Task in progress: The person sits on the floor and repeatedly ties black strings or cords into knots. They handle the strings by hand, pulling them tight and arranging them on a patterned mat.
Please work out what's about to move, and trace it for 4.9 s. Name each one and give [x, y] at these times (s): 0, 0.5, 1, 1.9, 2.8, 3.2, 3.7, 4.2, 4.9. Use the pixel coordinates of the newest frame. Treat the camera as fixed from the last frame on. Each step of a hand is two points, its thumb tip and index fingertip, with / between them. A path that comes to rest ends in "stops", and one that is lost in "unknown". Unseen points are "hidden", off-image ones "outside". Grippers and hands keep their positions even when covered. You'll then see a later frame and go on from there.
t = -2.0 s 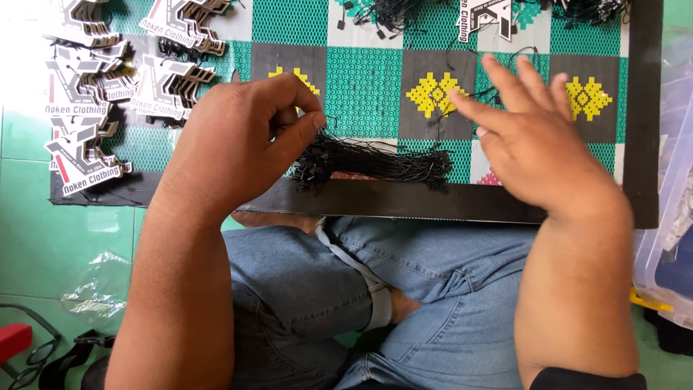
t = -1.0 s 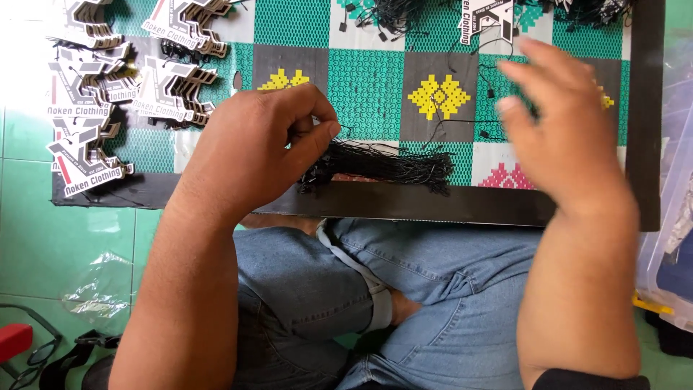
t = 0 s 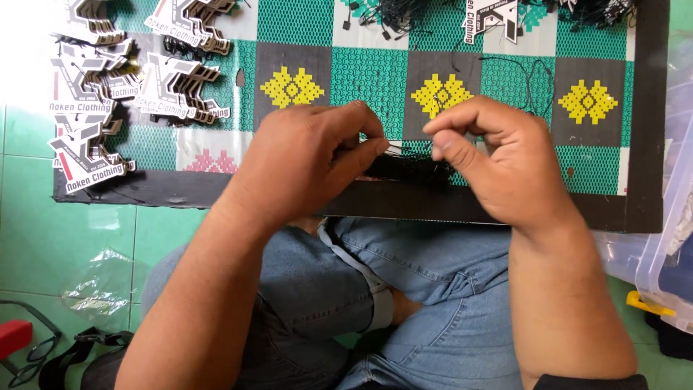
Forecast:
bundle of black strings: [388, 168] [388, 168] [388, 168] [375, 164] [374, 162] [377, 162] [394, 167] stops
black tag string: [409, 141] [408, 122] [388, 120] hidden hidden hidden hidden hidden hidden
black tag string: hidden hidden hidden hidden hidden hidden [464, 126] [430, 136] [450, 126]
left hand: [381, 145]/[373, 138] [333, 130]/[326, 126] [334, 127]/[331, 123] [314, 152]/[305, 130] [335, 169]/[339, 148] [361, 165]/[361, 127] [394, 138]/[383, 140] [416, 139]/[412, 133] [414, 111]/[419, 88]
right hand: [434, 136]/[429, 130] [484, 112]/[478, 107] [450, 133]/[446, 123] [430, 173]/[435, 154] [404, 174]/[408, 163] [439, 172]/[438, 142] [453, 122]/[448, 122] [440, 132]/[443, 131] [466, 137]/[469, 117]

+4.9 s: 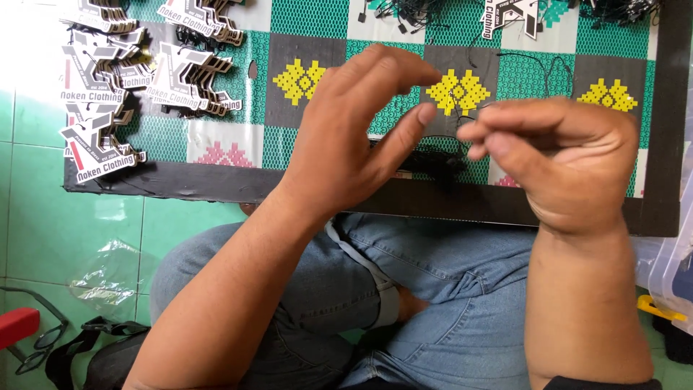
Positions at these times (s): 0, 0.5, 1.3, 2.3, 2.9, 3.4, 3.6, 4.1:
bundle of black strings: [409, 161] [409, 161] [388, 157] stops
black tag string: [466, 121] [451, 139] [389, 139] hidden hidden hidden hidden hidden
black tag string: hidden hidden hidden [483, 125] [506, 111] [454, 132] [438, 131] [397, 136]
left hand: [432, 105]/[437, 81] [443, 147]/[443, 142] [321, 139]/[335, 135] [320, 140]/[320, 133] [355, 135]/[355, 128] [453, 157]/[443, 141] [430, 145]/[423, 144] [335, 130]/[328, 132]
right hand: [482, 133]/[486, 113] [456, 129]/[466, 129] [446, 152]/[451, 156] [492, 144]/[499, 129] [521, 85]/[537, 74] [459, 131]/[448, 109] [439, 124]/[449, 117] [454, 148]/[459, 154]

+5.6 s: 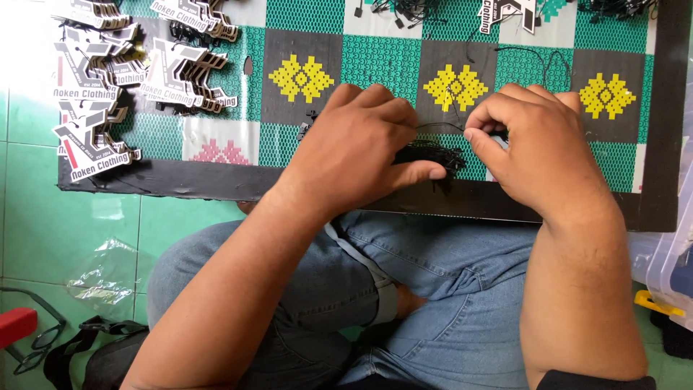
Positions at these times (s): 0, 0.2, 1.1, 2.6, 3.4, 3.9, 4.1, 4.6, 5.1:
black tag string: [440, 124] [431, 121] [416, 133] hidden hidden hidden hidden hidden hidden
left hand: [444, 178]/[400, 143] [437, 173]/[386, 147] [413, 152]/[373, 139] [398, 170]/[406, 136] [399, 162]/[397, 154] [410, 170]/[414, 141] [410, 170]/[416, 139] [409, 167]/[411, 149] [407, 165]/[413, 141]
right hand: [470, 133]/[473, 135] [467, 137]/[464, 138] [462, 141]/[462, 140] [442, 173]/[435, 150] [448, 172]/[438, 155] [438, 162]/[439, 149] [442, 158]/[444, 156] [452, 160]/[458, 164] [442, 170]/[436, 151]

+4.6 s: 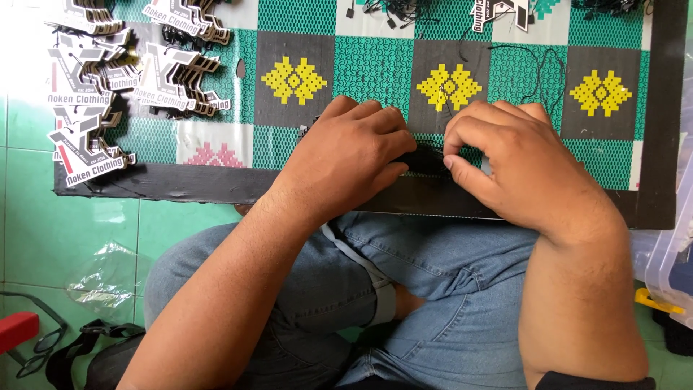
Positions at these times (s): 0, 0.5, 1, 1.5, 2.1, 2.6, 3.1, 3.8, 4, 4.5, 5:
bundle of black strings: [405, 159] [400, 156] [390, 154] [389, 154] [395, 154] [397, 155] [389, 155] [389, 155] [381, 154] [387, 155] [387, 155]
black tag string: hidden hidden hidden [492, 134] [484, 136] [485, 117] [459, 139] [390, 133] hidden hidden hidden
left hand: [405, 168]/[406, 150] [402, 165]/[408, 141] [378, 159]/[377, 146] [390, 156]/[393, 122] [395, 156]/[396, 135] [394, 153]/[397, 138] [450, 164]/[456, 118] [319, 122]/[317, 124] [320, 141]/[322, 132] [330, 122]/[332, 118] [351, 131]/[349, 125]
right hand: [447, 160]/[453, 164] [438, 170]/[431, 151] [428, 168]/[428, 153] [515, 144]/[514, 122] [491, 141]/[495, 144] [480, 124]/[475, 116] [462, 130]/[470, 124] [449, 134]/[452, 135] [437, 156]/[438, 150] [492, 137]/[493, 119] [477, 133]/[477, 136]

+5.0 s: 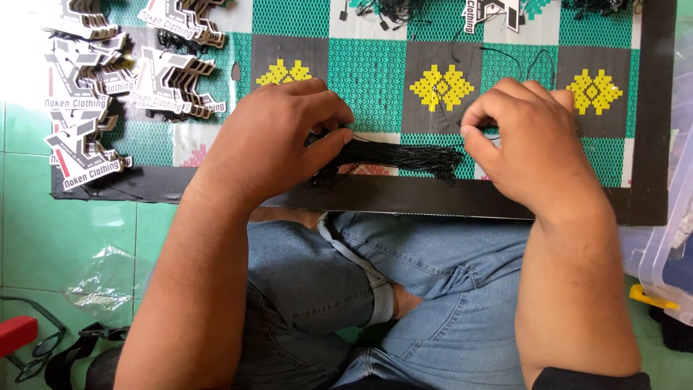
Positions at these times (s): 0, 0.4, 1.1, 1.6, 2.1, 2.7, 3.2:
black tag string: [474, 128] [471, 123] [461, 121] [454, 113] [416, 140] [416, 144] [383, 138]
left hand: [346, 131]/[344, 126] [353, 131]/[350, 123] [365, 134]/[365, 126] [397, 144]/[390, 129] [420, 149]/[417, 128] [420, 160]/[415, 145] [305, 141]/[306, 143]
right hand: [471, 132]/[471, 135] [469, 133]/[474, 120] [451, 123]/[457, 126] [437, 115]/[444, 112] [419, 140]/[430, 131] [423, 148]/[429, 140] [452, 148]/[450, 133]

